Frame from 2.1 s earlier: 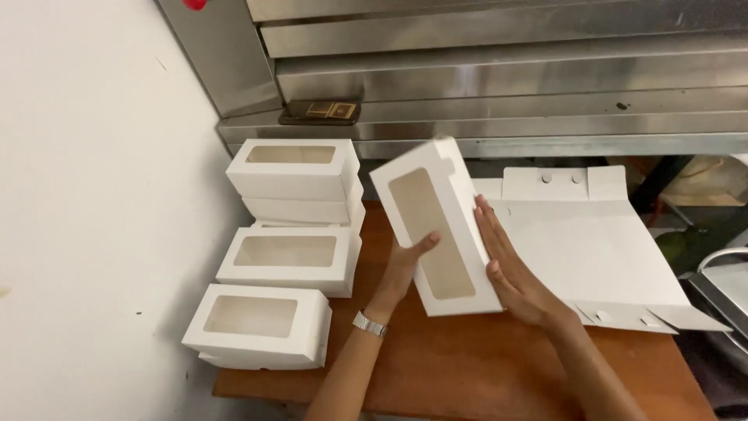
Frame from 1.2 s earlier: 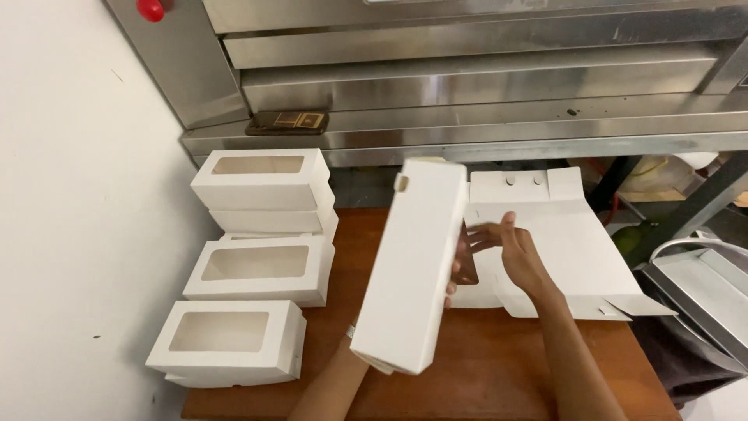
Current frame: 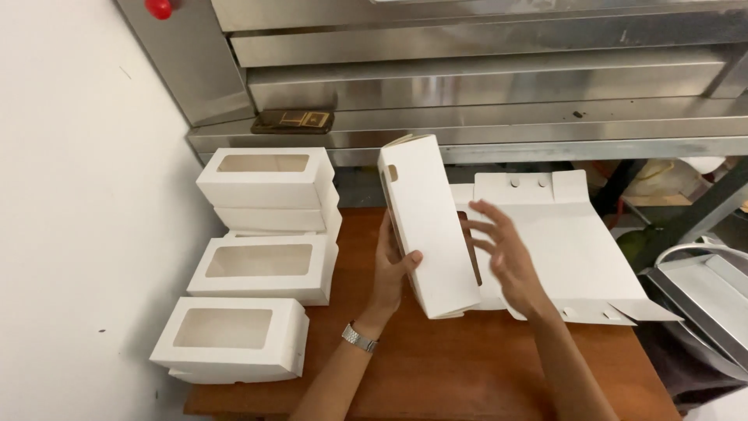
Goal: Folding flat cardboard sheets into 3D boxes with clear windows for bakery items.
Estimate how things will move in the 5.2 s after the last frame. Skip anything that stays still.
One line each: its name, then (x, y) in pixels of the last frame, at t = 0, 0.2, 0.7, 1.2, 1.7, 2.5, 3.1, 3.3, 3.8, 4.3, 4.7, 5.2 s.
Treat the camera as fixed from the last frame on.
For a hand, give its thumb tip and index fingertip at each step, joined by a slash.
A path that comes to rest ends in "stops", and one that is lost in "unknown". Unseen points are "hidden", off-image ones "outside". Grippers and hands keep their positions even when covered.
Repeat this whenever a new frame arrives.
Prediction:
long white window box with lid tabs: (429, 227) (387, 213) (365, 211) (359, 212) (359, 209) (367, 210) (451, 205) (489, 257) (450, 283) (482, 289) (496, 296) (503, 309)
left hand: (426, 250)/(390, 203) (399, 244)/(343, 214) (413, 255)/(317, 228) (407, 256)/(314, 231) (408, 252)/(313, 228) (423, 248)/(321, 213) (324, 230)/(380, 208) (372, 222)/(440, 223) (440, 259)/(442, 239) (432, 261)/(434, 223) (440, 268)/(453, 238) (458, 279)/(468, 243)
right hand: (498, 260)/(478, 201) (411, 299)/(419, 263) (429, 275)/(433, 268) (422, 277)/(435, 255) (427, 278)/(428, 270) (424, 278)/(431, 277) (530, 236)/(557, 188) (588, 225)/(570, 191) (522, 222)/(482, 224) (571, 224)/(540, 230) (614, 242)/(521, 226) (594, 235)/(516, 219)

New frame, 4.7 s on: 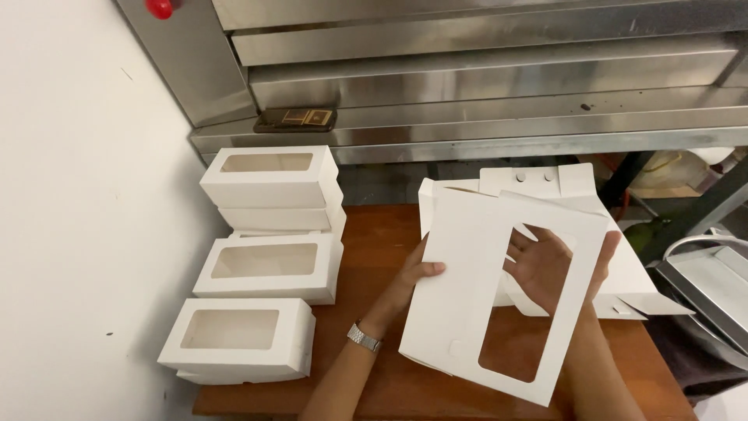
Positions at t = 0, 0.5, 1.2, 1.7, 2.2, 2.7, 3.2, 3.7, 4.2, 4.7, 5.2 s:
long white window box with lid tabs: (500, 292) (507, 305) (497, 307) (484, 312) (441, 269) (436, 248) (445, 209) (469, 239) (453, 238) (450, 248) (452, 254)
left hand: (444, 265)/(457, 235) (462, 275)/(472, 239) (437, 262)/(450, 259) (419, 267)/(452, 261) (395, 225)/(432, 218) (361, 224)/(401, 211) (417, 248)/(363, 199) (425, 265)/(399, 214) (398, 231)/(383, 240) (392, 220)/(383, 211) (395, 224)/(395, 227)
right hand: (620, 236)/(526, 221) (599, 229)/(520, 214) (540, 213)/(519, 229) (517, 224)/(492, 215) (484, 266)/(488, 207) (495, 265)/(476, 232) (558, 238)/(516, 205) (517, 251)/(547, 189) (508, 244)/(529, 228) (514, 212)/(508, 218) (519, 217)/(527, 208)

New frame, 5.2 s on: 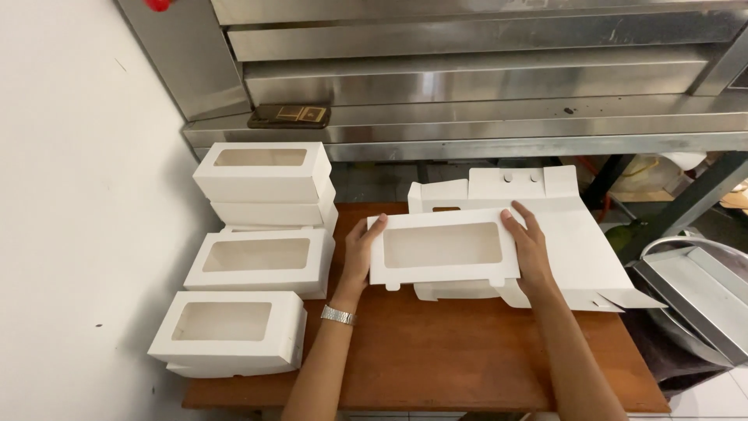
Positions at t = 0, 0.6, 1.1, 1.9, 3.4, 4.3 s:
long white window box with lid tabs: (443, 248) (470, 269) (429, 201) (465, 247) (429, 208) (374, 247)
left hand: (388, 218)/(387, 222) (424, 266)/(431, 268) (414, 235)/(403, 216) (457, 255)/(433, 227) (415, 255)/(399, 219) (299, 322)/(311, 331)
right hand: (506, 211)/(514, 204) (544, 211)/(529, 208) (457, 237)/(465, 238) (455, 253)/(470, 197) (488, 237)/(457, 216) (442, 266)/(414, 263)

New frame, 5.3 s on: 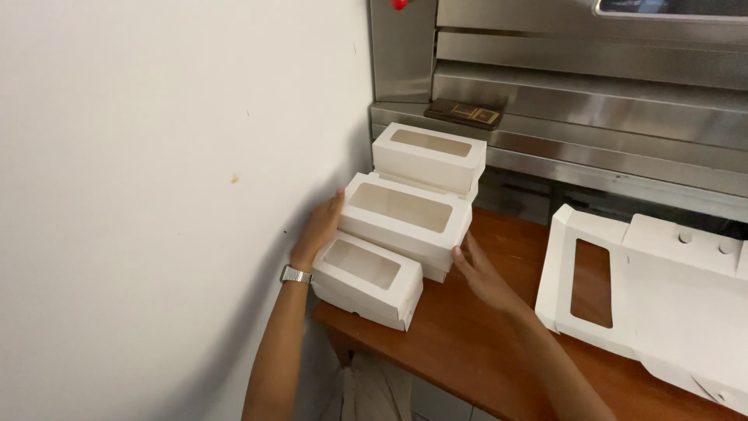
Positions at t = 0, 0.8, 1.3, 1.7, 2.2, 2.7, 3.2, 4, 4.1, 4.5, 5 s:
white cardboard box blank with window: (657, 299) (657, 299) (657, 299) (657, 299) (657, 299) (657, 299) (657, 299) (668, 329) (662, 325) (604, 349) (599, 355)
left hand: (349, 182)/(354, 199) (310, 219)/(309, 222) (351, 299)/(322, 270) (323, 279)/(320, 269) (312, 279)/(313, 274) (330, 325)/(323, 324) (547, 366)/(552, 357) (607, 373)/(610, 344) (600, 386)/(600, 348) (622, 367)/(616, 339) (607, 349)/(622, 336)
right hand: (444, 239)/(459, 222) (458, 275)/(465, 278) (407, 321)/(412, 298) (408, 311)/(425, 309) (402, 318)/(414, 297) (443, 287)/(454, 290) (725, 361)/(701, 315) outside outside (747, 303)/outside (734, 296)/(734, 301)

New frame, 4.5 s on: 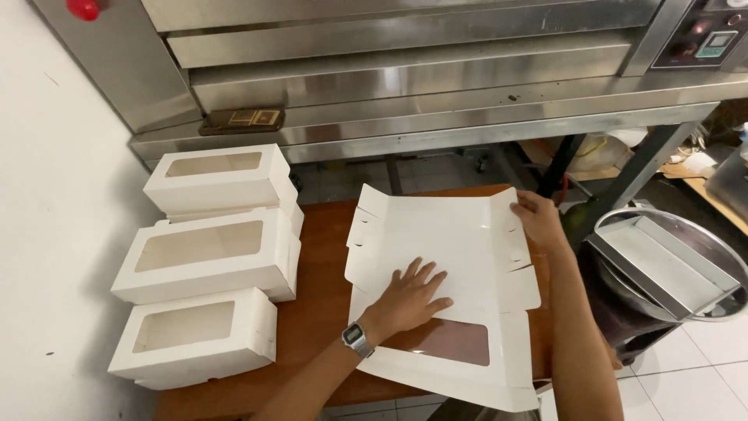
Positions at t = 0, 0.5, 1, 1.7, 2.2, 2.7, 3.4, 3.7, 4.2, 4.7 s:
white cardboard box blank with window: (442, 288) (443, 293) (441, 296) (431, 298) (434, 294) (433, 298) (432, 294) (435, 287) (428, 293) (428, 294)
left hand: (452, 301)/(444, 277) (442, 288)/(450, 270) (473, 212)/(458, 200) (374, 214)/(359, 187) (365, 221)/(367, 199) (379, 247)/(372, 209) (498, 198)/(490, 218) (490, 212)/(488, 208) (476, 220)/(475, 218) (478, 218)/(475, 219)
right hand: (512, 204)/(514, 192) (505, 202)/(507, 204) (485, 225)/(482, 228) (488, 227)/(480, 214) (491, 211)/(497, 211) (483, 220)/(480, 207) (491, 222)/(494, 198) (481, 223)/(483, 214) (487, 218)/(489, 232) (487, 217)/(487, 223)

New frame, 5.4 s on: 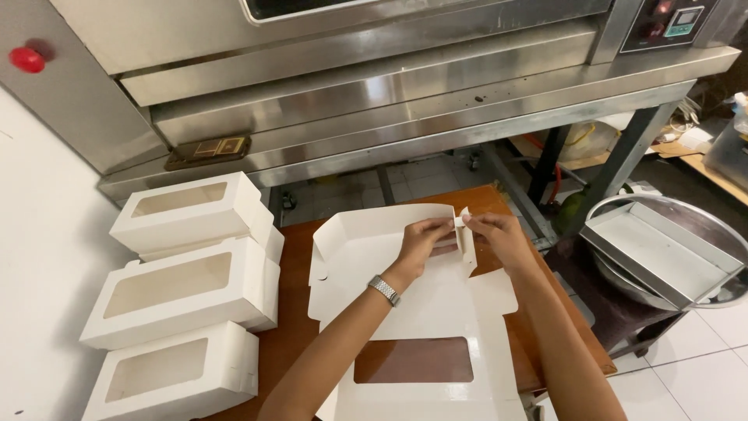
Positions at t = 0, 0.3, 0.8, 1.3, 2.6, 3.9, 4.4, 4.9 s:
white cardboard box blank with window: (413, 309) (411, 311) (414, 310) (413, 310) (423, 308) (417, 273) (408, 240) (388, 242)
left hand: (455, 224)/(454, 221) (460, 222)/(459, 222) (468, 224)/(462, 223) (462, 224)/(457, 216) (474, 228)/(469, 230) (503, 310)/(505, 311) (343, 289)/(355, 282) (433, 276)/(428, 294)
right hand: (461, 221)/(459, 227) (467, 219)/(468, 225) (467, 223)/(465, 230) (453, 225)/(458, 200) (469, 223)/(476, 230) (577, 199)/(532, 212) (483, 241)/(485, 253) (448, 269)/(464, 283)

